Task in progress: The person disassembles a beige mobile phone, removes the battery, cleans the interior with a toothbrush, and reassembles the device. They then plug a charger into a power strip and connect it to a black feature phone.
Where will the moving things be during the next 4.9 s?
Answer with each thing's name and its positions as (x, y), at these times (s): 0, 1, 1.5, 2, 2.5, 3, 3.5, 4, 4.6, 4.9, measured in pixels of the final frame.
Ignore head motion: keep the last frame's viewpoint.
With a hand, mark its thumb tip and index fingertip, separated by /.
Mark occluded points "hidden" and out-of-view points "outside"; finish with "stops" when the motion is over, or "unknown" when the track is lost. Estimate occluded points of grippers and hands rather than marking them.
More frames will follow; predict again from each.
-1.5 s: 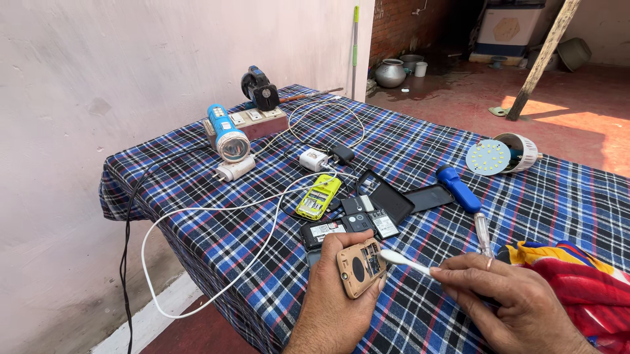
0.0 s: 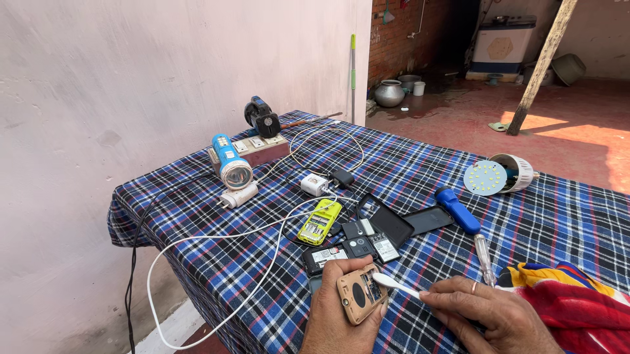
beige mobile phone: (362, 293) (361, 293) (361, 292) (354, 291) (349, 289) (350, 289) (351, 290) (353, 289) (331, 285) (323, 283)
white toothbrush: (425, 297) (427, 288) (433, 285) (399, 310) (406, 319) (414, 299) (416, 298) (402, 303) (483, 252) (483, 261)
left hand: (387, 304)/(366, 265) (384, 306)/(364, 259) (384, 304)/(361, 260) (380, 299)/(353, 260) (376, 296)/(349, 256) (377, 296)/(349, 256) (376, 297)/(350, 256) (377, 299)/(355, 259) (357, 289)/(332, 254) (351, 287)/(321, 252)
right hand: (440, 319)/(424, 303) (446, 310)/(431, 290) (449, 310)/(440, 289) (412, 334)/(401, 310) (427, 339)/(416, 314) (433, 323)/(424, 299) (432, 317)/(424, 293) (419, 327)/(408, 301) (494, 282)/(485, 249) (476, 271)/(478, 242)

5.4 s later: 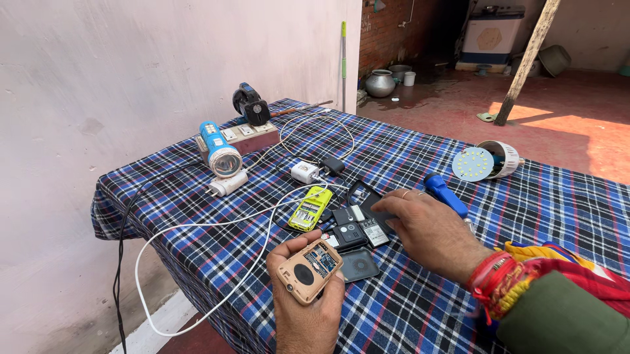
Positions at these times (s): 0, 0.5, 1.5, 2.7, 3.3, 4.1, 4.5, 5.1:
beige mobile phone: (309, 270) (322, 270) (331, 274) (341, 277) (359, 277) (369, 285) stops
black phone battery with white label: (374, 232) (379, 234) (415, 271) (418, 249) (405, 250) (386, 264) (377, 269) (372, 279)
left hand: (337, 271)/(307, 238) (347, 276)/(319, 238) (354, 283)/(333, 243) (363, 290)/(347, 246) (380, 287)/(360, 251) (387, 292)/(364, 260) stops
right hand: (390, 224)/(375, 207) (381, 250)/(365, 216) (419, 290)/(401, 257) (432, 237)/(413, 229) (405, 244)/(410, 230) (385, 275)/(389, 267) (387, 285)/(386, 269) (388, 291)/(382, 274)

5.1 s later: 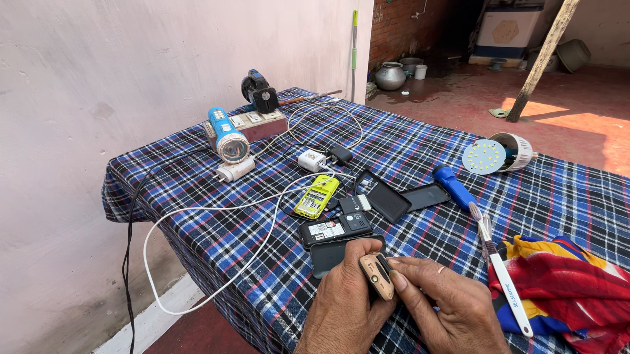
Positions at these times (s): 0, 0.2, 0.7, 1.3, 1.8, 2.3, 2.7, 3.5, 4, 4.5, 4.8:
beige mobile phone: (377, 276) (377, 277) (374, 272) (408, 258) (414, 239) (414, 231) (420, 221) (409, 223) (410, 228) (411, 236) (401, 228)
black phone battery with white label: (384, 269) (383, 271) (380, 265) hidden hidden hidden (407, 224) (409, 236) (413, 242) (414, 249) (405, 240)
left hand: (399, 285)/(377, 250) (401, 285)/(377, 252) (404, 284)/(371, 244) (403, 275)/(391, 265) (407, 270)/(398, 258) (413, 263)/(403, 256) (411, 251)/(396, 251) (404, 231)/(397, 222) (406, 226)/(401, 222) (406, 227)/(403, 231) (392, 217)/(392, 226)
right hand: (399, 282)/(393, 265) (398, 283)/(393, 266) (383, 317)/(389, 263) (423, 262)/(408, 251) (434, 247)/(414, 237) (434, 237)/(419, 226) (426, 236)/(410, 215) (429, 232)/(408, 214) (431, 220)/(405, 217) (427, 225)/(406, 220) (426, 226)/(402, 220)

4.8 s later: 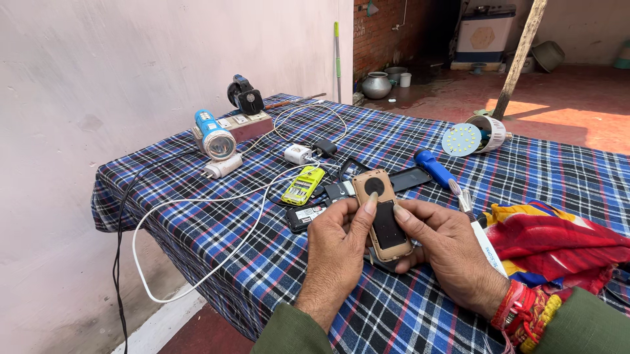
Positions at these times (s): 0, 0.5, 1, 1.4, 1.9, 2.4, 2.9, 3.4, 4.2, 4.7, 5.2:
beige mobile phone: (382, 214) (377, 206) (376, 205) (389, 202) (388, 203) (394, 212) (386, 216) (386, 218) (391, 215) stops
black phone battery with white label: (387, 225) (380, 217) (379, 216) (390, 210) (389, 213) (396, 224) (391, 229) (391, 232) (395, 229) stops
left hand: (372, 203)/(374, 214) (378, 212)/(371, 207) (377, 213)/(370, 209) (385, 219)/(381, 211) (384, 217)/(383, 210) (383, 208)/(385, 209) (376, 207)/(379, 210) (378, 209)/(380, 215) (381, 214)/(384, 206) (379, 215)/(381, 206) (381, 223)/(383, 202)
right hand: (405, 210)/(384, 207) (397, 220)/(380, 208) (394, 226)/(382, 207) (405, 211)/(389, 203) (411, 206)/(389, 202) (408, 205)/(386, 204) (407, 213)/(386, 201) (406, 215)/(386, 205) (405, 207)/(386, 203) (403, 214)/(387, 203) (404, 208)/(387, 201)

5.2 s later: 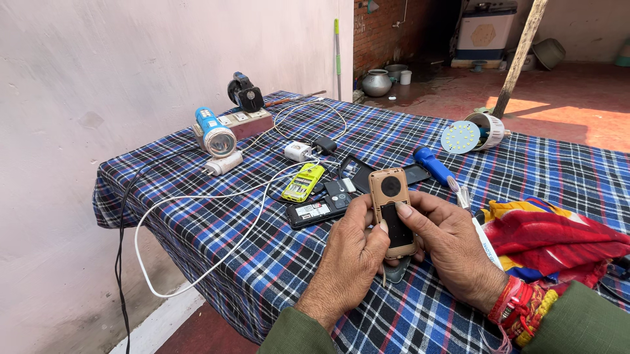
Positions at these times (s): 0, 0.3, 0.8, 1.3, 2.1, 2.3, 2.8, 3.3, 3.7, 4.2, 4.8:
beige mobile phone: (393, 212) (390, 210) (378, 195) (379, 194) (373, 193) (372, 193) (317, 183) (314, 190) (333, 196) (341, 199) (345, 199)
black phone battery with white label: (396, 225) (394, 222) (383, 204) (382, 201) (377, 206) (375, 204) (326, 190) (324, 195) (337, 206) (344, 209) (350, 209)
dark grey phone back cover: (395, 270) (395, 270) (395, 270) (395, 270) (395, 270) (395, 270) (395, 270) (388, 215) (420, 197) (405, 217) (399, 203)
left hand: (383, 222)/(384, 201) (380, 216)/(384, 203) (375, 206)/(373, 191) (382, 210)/(375, 195) (382, 208)/(376, 200) (380, 205)/(376, 195) (319, 187)/(327, 184) (319, 192)/(324, 186) (338, 192)/(342, 191) (345, 191)/(349, 183) (339, 192)/(356, 185)
right hand: (405, 207)/(389, 200) (403, 211)/(387, 201) (394, 218)/(380, 190) (397, 216)/(380, 198) (394, 221)/(381, 193) (393, 219)/(380, 193) (375, 245)/(379, 210) (398, 225)/(396, 207) (430, 197)/(442, 168) (399, 213)/(386, 208) (398, 216)/(393, 201)

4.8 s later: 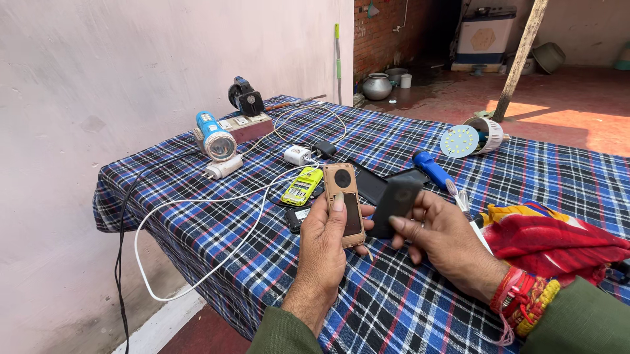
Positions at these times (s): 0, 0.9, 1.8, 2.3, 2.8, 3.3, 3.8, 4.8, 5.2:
beige mobile phone: (344, 205) (375, 217) (386, 216) (372, 202) (386, 195) (392, 190) (376, 196) (383, 202) (377, 209)
dark grey phone back cover: (396, 208) (382, 217) (391, 216) (373, 202) (387, 195) (392, 190) (376, 196) (384, 202) (377, 209)
left hand: (337, 197)/(354, 190) (365, 210)/(384, 203) (399, 246)/(392, 196) (364, 215)/(368, 214) (383, 231)/(379, 198) (325, 208)/(327, 200) (377, 223)/(376, 221) (378, 231)/(379, 228) (380, 224)/(376, 226)
right hand: (396, 221)/(391, 207) (393, 220)/(389, 213) (400, 213)/(397, 204) (389, 225)/(382, 205) (399, 222)/(391, 208) (403, 214)/(395, 205) (395, 227)/(381, 213) (397, 220)/(380, 214) (393, 225)/(376, 225)

